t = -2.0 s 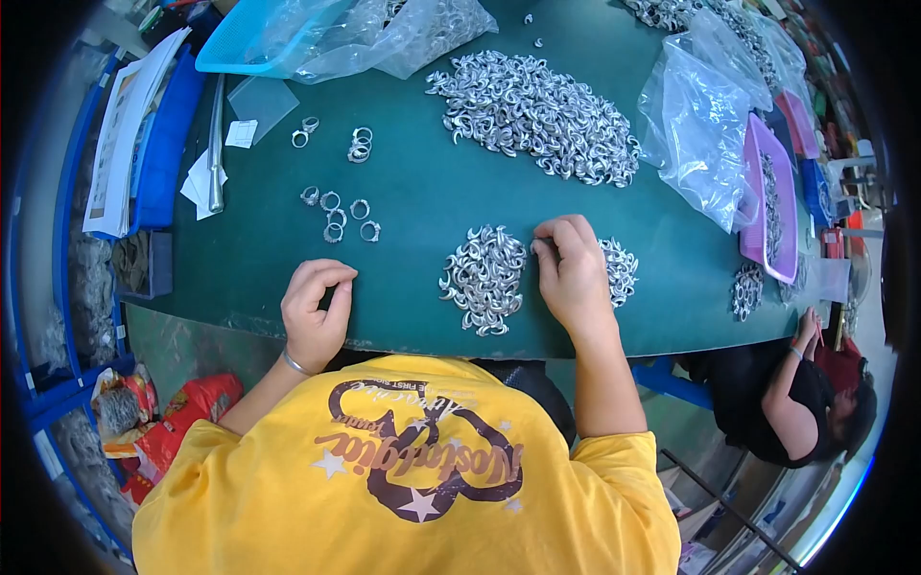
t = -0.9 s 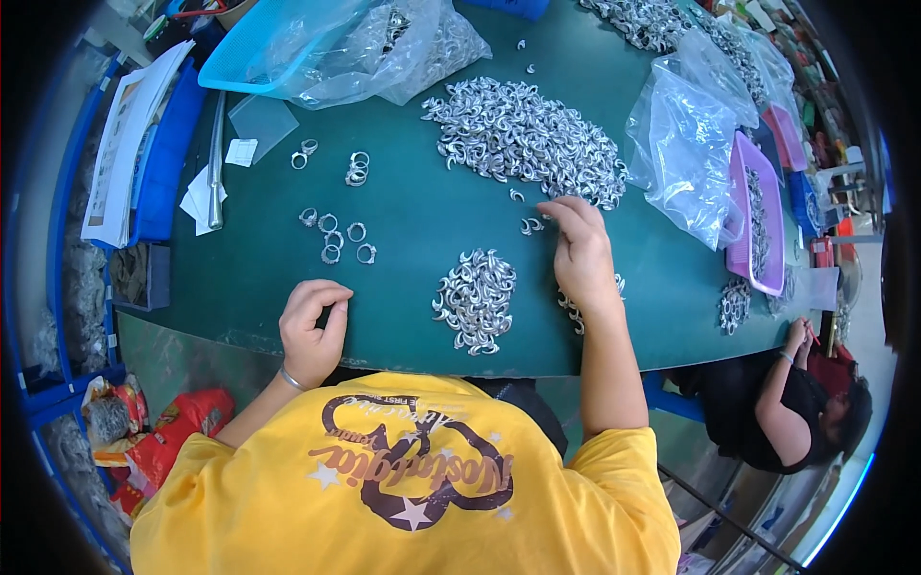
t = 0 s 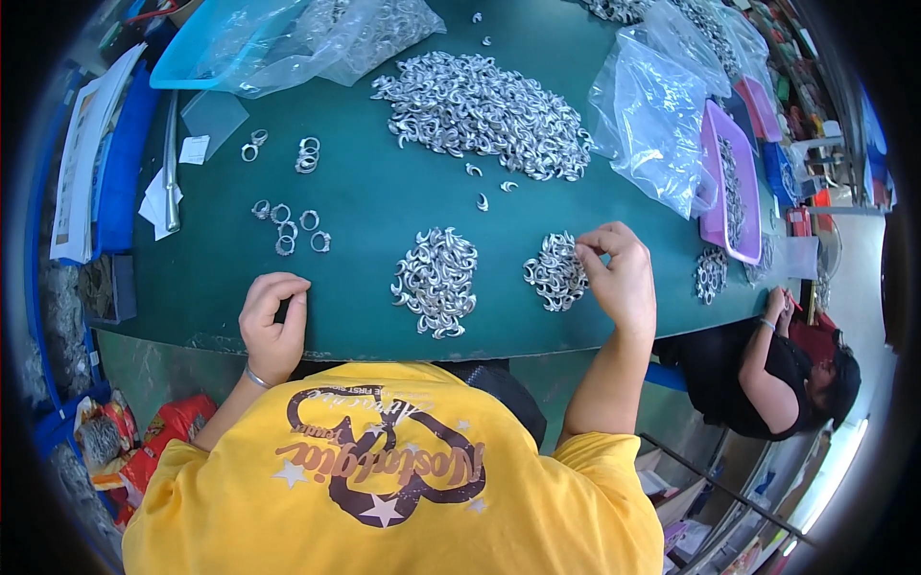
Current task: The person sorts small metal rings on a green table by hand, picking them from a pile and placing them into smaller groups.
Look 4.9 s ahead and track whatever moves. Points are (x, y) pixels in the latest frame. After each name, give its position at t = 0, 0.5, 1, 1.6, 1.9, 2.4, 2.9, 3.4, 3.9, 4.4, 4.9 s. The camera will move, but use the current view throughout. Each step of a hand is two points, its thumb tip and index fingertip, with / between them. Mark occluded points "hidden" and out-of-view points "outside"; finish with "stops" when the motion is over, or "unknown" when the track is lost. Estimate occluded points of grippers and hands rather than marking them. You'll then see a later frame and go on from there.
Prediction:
small curved silver piece: (508, 187) (508, 187) (465, 241) hidden hidden hidden hidden hidden hidden hidden hidden
small curved silver piece: (482, 203) (482, 203) (482, 203) (573, 255) hidden hidden hidden hidden hidden hidden hidden
small curved silver piece: (473, 170) (473, 170) (473, 170) (473, 170) (473, 170) (483, 199) hidden hidden hidden hidden hidden
small curved silver piece: hidden hidden hidden hidden hidden hidden hidden hidden (511, 217) (511, 217) (578, 234)
right hand: (583, 249)/(581, 243) (539, 196)/(536, 186) (481, 231)/(483, 228) (579, 253)/(584, 247) (502, 184)/(498, 172) (494, 200)/(495, 193) (416, 152)/(390, 137) (532, 201)/(519, 190) (528, 210)/(529, 202) (533, 224)/(531, 219) (579, 232)/(582, 229)

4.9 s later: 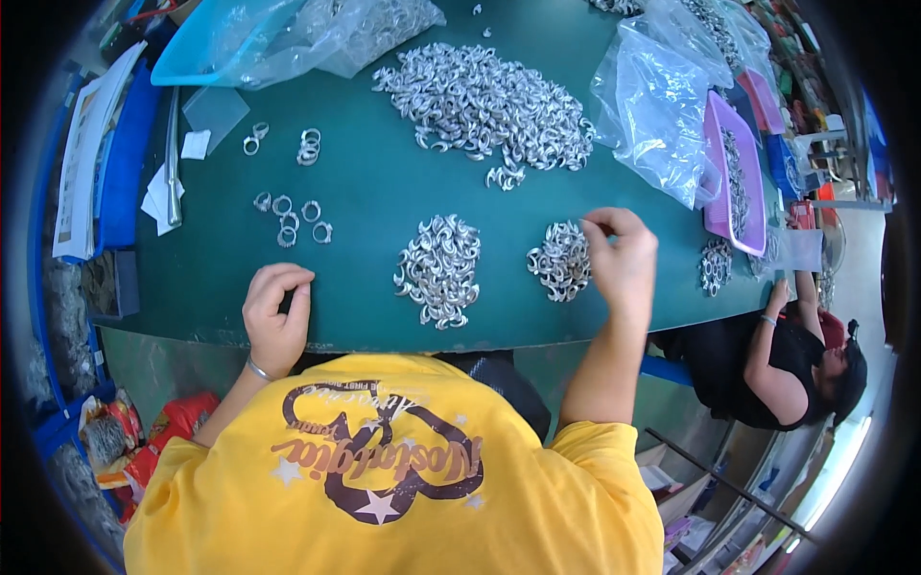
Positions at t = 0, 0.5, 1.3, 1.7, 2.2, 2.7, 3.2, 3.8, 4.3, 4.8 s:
small curved silver piece: hidden hidden hidden hidden (528, 185) (528, 185) (593, 243) hidden hidden hidden
small curved silver piece: hidden hidden hidden (505, 174) (505, 174) (505, 174) (505, 174) (505, 174) (588, 235) hidden
right hand: (582, 222)/(585, 220) (515, 198)/(509, 192) (511, 194)/(508, 183) (501, 205)/(503, 198) (550, 198)/(551, 192) (553, 189)/(551, 184) (594, 242)/(594, 237) (527, 198)/(526, 190) (583, 230)/(584, 227) (520, 199)/(520, 186)

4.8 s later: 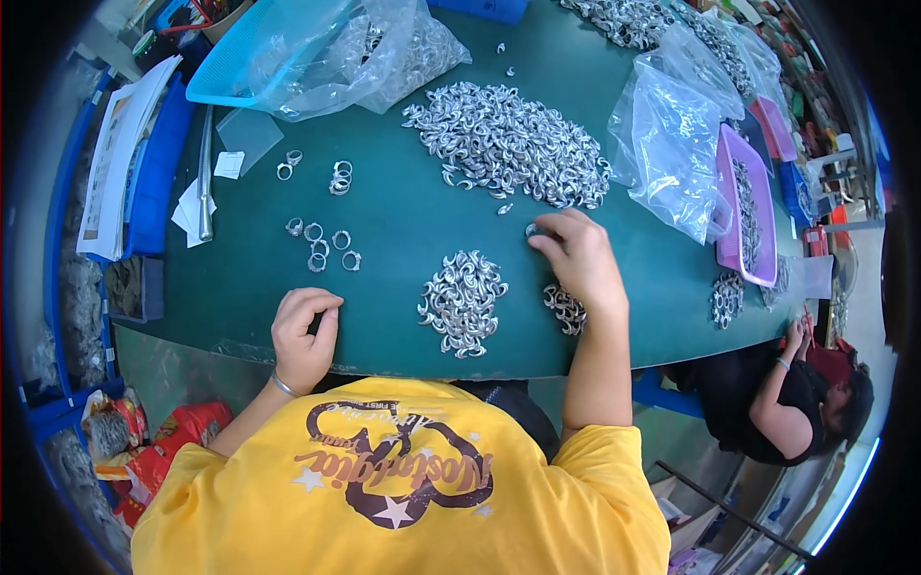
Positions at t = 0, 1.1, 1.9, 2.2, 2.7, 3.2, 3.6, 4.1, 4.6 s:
small curved silver piece: (505, 208) (505, 208) (505, 208) (505, 208) (505, 208) (536, 250) (531, 244) (472, 271) hidden
small curved silver piece: (530, 229) (526, 253) (526, 256) (490, 259) hidden hidden hidden hidden hidden
right hand: (540, 235)/(541, 223) (537, 248)/(535, 244) (529, 260)/(529, 253) (501, 262)/(496, 255) (545, 228)/(546, 222) (545, 237)/(547, 231) (540, 244)/(543, 236) (495, 272)/(481, 259) (540, 218)/(515, 199)

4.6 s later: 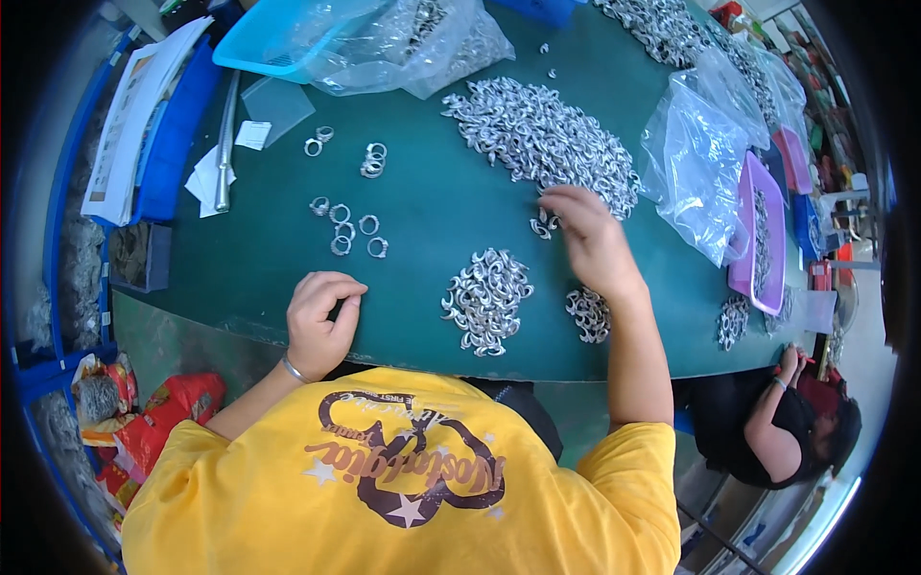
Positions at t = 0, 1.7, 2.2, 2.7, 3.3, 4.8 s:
small curved silver piece: hidden hidden (586, 222) (574, 234) (562, 244) hidden
right hand: (569, 223)/(547, 202) (569, 235)/(571, 227) (587, 226)/(589, 226) (581, 231)/(579, 222) (585, 244)/(587, 242) (625, 289)/(626, 286)

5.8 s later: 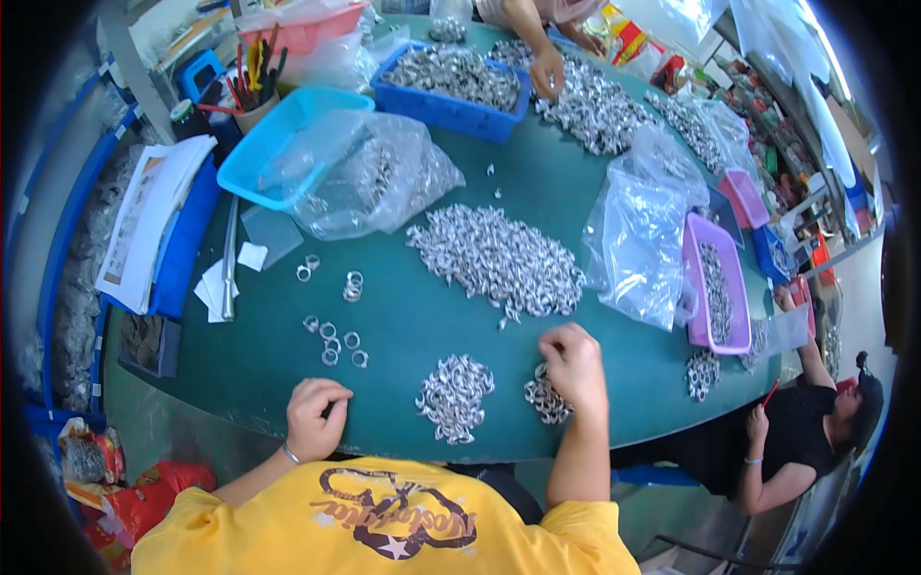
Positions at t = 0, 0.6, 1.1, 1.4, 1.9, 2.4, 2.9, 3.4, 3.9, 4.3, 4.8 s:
right hand: (548, 344)/(546, 342) (497, 332)/(498, 326) (517, 197)/(516, 199) (517, 196)/(516, 193) (519, 338)/(515, 328) (513, 335)/(514, 330) (516, 340)/(515, 334) (500, 338)/(497, 328) (553, 336)/(553, 329) (559, 329)/(557, 323) (522, 336)/(521, 331)

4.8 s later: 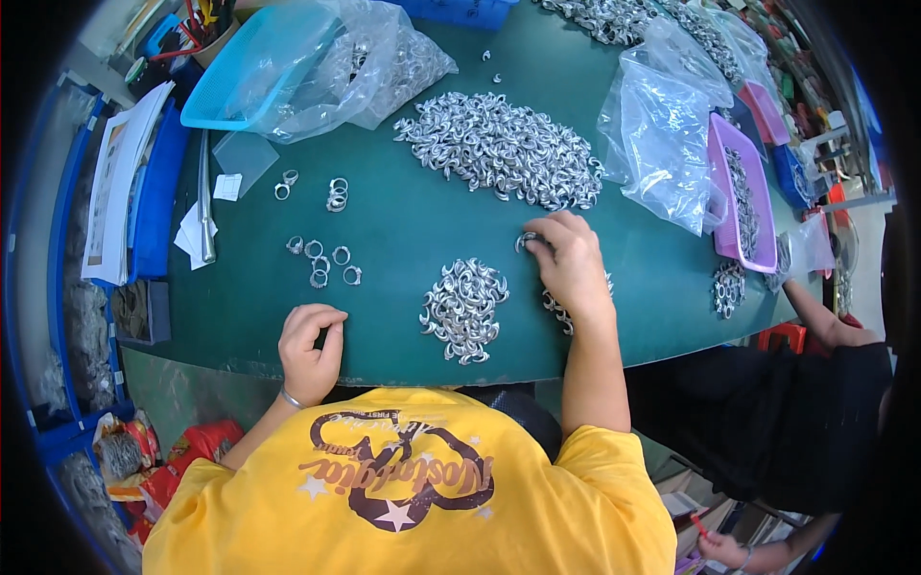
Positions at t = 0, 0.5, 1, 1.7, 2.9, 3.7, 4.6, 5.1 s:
right hand: (537, 236)/(537, 231) (543, 226)/(541, 223) (558, 231)/(556, 225) (557, 243)/(562, 241) (537, 247)/(524, 231) (543, 245)/(541, 239) (539, 238)/(540, 230) (536, 237)/(536, 227)

